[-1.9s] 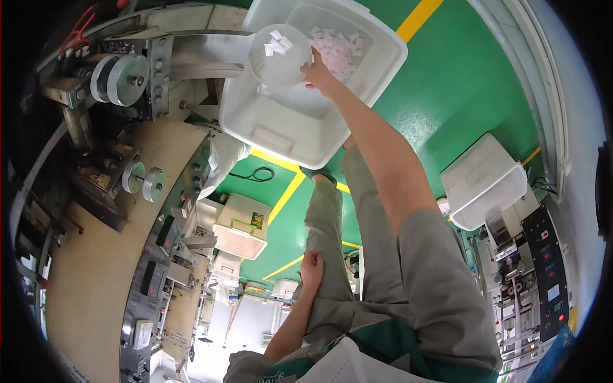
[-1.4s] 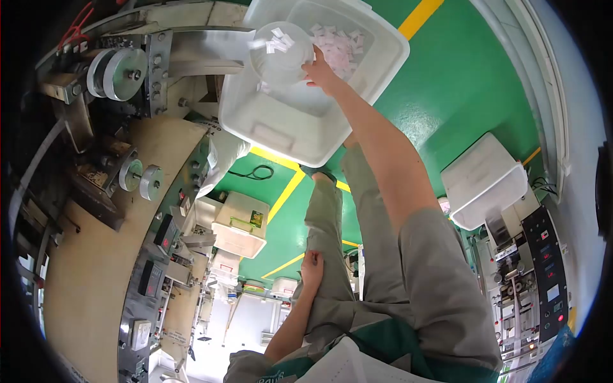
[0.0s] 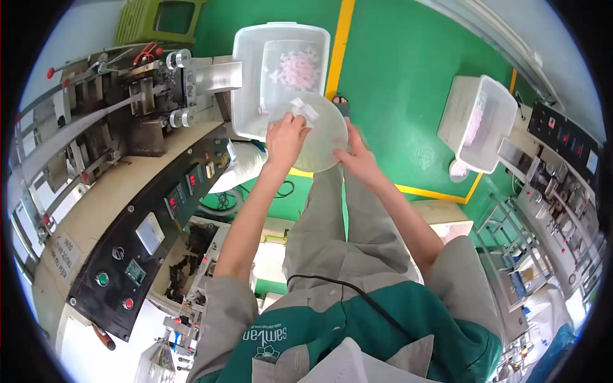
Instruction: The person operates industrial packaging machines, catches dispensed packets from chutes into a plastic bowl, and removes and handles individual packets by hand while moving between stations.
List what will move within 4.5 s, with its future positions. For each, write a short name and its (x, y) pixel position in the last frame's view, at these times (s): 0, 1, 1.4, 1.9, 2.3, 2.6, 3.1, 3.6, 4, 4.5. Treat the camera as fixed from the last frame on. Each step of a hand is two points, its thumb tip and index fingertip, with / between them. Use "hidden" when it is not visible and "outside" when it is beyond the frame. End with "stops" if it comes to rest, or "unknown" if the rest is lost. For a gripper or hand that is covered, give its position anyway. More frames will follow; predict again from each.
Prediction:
translucent plastic bowl: (308, 132) (374, 179) (418, 199) (476, 219) (490, 205) (488, 215) (465, 247) (417, 281) (367, 306) (358, 325)
bunch of small white packets: (303, 109) (377, 158) (423, 186) (479, 218) hidden hidden hidden hidden hidden hidden
small white packet: hidden hidden (302, 144) (442, 185) (470, 197) (482, 202) hidden hidden hidden hidden
left hand: (308, 130)/(302, 123) (367, 181)/(364, 179) (315, 144)/(306, 137) (446, 184)/(444, 176) (472, 198)/(470, 191) (485, 202)/(483, 195) (479, 193)/(476, 183) (481, 178)/(478, 172) (433, 303)/(432, 299) (409, 359)/(407, 356)
right hand: (336, 150)/(343, 123) (386, 209)/(396, 187) (422, 225)/(426, 210) (477, 225)/(475, 229) (487, 202)/(491, 210) (486, 214)/(489, 220) (466, 251)/(460, 258) (415, 290)/(401, 287) (363, 314)/(351, 307) (355, 330)/(347, 324)

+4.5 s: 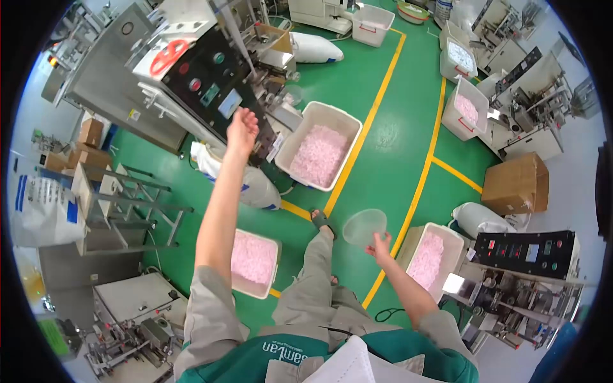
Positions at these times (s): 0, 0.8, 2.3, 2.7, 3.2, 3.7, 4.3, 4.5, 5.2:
translucent plastic bowl: (365, 228) (325, 131) (313, 128) stops
left hand: (238, 108)/(247, 110) (235, 68)/(241, 68) (348, 193)/(333, 190) stops
right hand: (374, 232)/(384, 232) (327, 131)/(337, 131) (321, 131)/(325, 129) stops

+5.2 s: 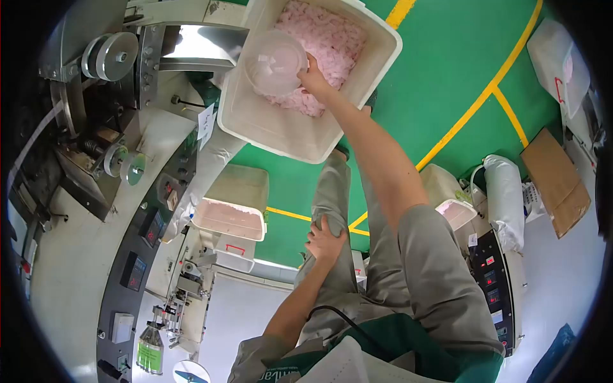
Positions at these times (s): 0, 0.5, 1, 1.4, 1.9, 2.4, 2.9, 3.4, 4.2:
translucent plastic bowl: (276, 63) (275, 63) (274, 64) (273, 66) (278, 81) (344, 198) (455, 307) hidden hidden
bunch of small pink-white packets: (268, 63) (268, 60) (269, 62) (268, 64) (276, 77) (327, 187) (455, 307) hidden hidden
right hand: (299, 75)/(307, 54) (297, 74)/(306, 53) (296, 76)/(306, 54) (293, 77)/(303, 57) (299, 95)/(312, 73) (379, 242)/(394, 198) (457, 330)/(501, 282) unknown

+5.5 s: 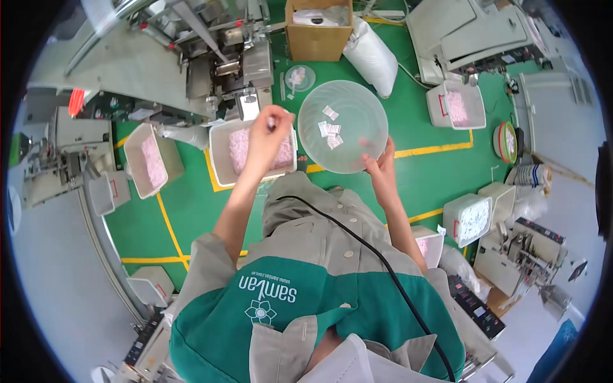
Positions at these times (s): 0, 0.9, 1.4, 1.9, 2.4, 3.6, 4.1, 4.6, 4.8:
translucent plastic bowl: (343, 126) (310, 151) (296, 168) (297, 172) (299, 161) (286, 130) (370, 163) (408, 203) (431, 200)
bunch of small pink-white packets: (330, 128) (305, 160) (292, 179) (289, 173) (282, 173) (248, 155) (294, 127) hidden hidden
left hand: (288, 120)/(287, 117) (293, 158)/(285, 144) (277, 174)/(274, 167) (289, 175)/(282, 167) (269, 161)/(288, 156) (236, 151)/(248, 138) (291, 122)/(293, 121) (329, 81)/(328, 84) (384, 108)/(382, 111)
right hand: (363, 155)/(382, 132) (335, 173)/(348, 143) (324, 188)/(334, 157) (325, 190)/(331, 163) (325, 180)/(337, 150) (296, 154)/(313, 121) (374, 178)/(395, 174) (408, 216)/(413, 226) (432, 213)/(432, 221)

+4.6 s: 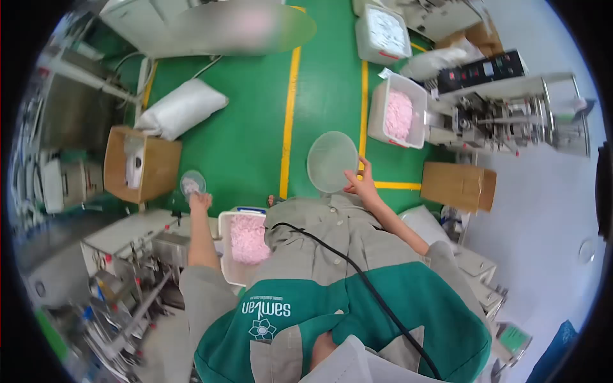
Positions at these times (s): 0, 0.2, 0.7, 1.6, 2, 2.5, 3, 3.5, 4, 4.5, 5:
translucent plastic bowl: (333, 162) (340, 128) (350, 32) outside outside outside stops
left hand: (194, 191)/(198, 189) (228, 141)/(232, 141) outside/(258, 1) outside outside (300, 9)/(283, 16) stops
right hand: (346, 172)/(361, 159) (354, 134)/(365, 128) (363, 33)/(368, 36) outside outside outside stops

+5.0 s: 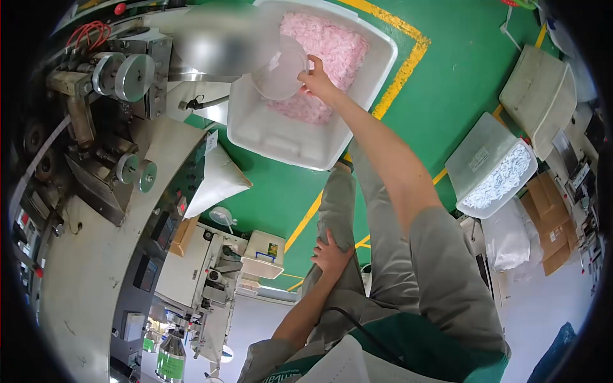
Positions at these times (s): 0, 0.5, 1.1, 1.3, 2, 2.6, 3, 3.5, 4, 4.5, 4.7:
translucent plastic bowl: (279, 68) (284, 75) (311, 137) (313, 106) (279, 74) (280, 71) (280, 154) (294, 270) (268, 345) (274, 382) outside
bunch of small pink-white packets: (273, 61) (280, 67) (287, 115) (302, 92) (270, 63) (272, 60) (256, 131) (265, 237) (256, 321) (264, 364) (273, 371)
left hand: (350, 250)/(326, 229) (351, 250)/(326, 229) (313, 226)/(295, 217) (311, 220)/(297, 212) (339, 242)/(336, 235) (342, 236)/(340, 231) (265, 182)/(255, 167) (266, 250)/(259, 246) (257, 321)/(247, 321) (268, 363)/(263, 365) (270, 371)/(266, 371)
right hand: (298, 77)/(311, 57) (307, 86)/(318, 64) (357, 162)/(365, 114) (348, 135)/(360, 99) (300, 81)/(312, 60) (302, 79)/(313, 57) (326, 172)/(328, 119) (346, 295)/(362, 241) (302, 360)/(313, 342) outside outside

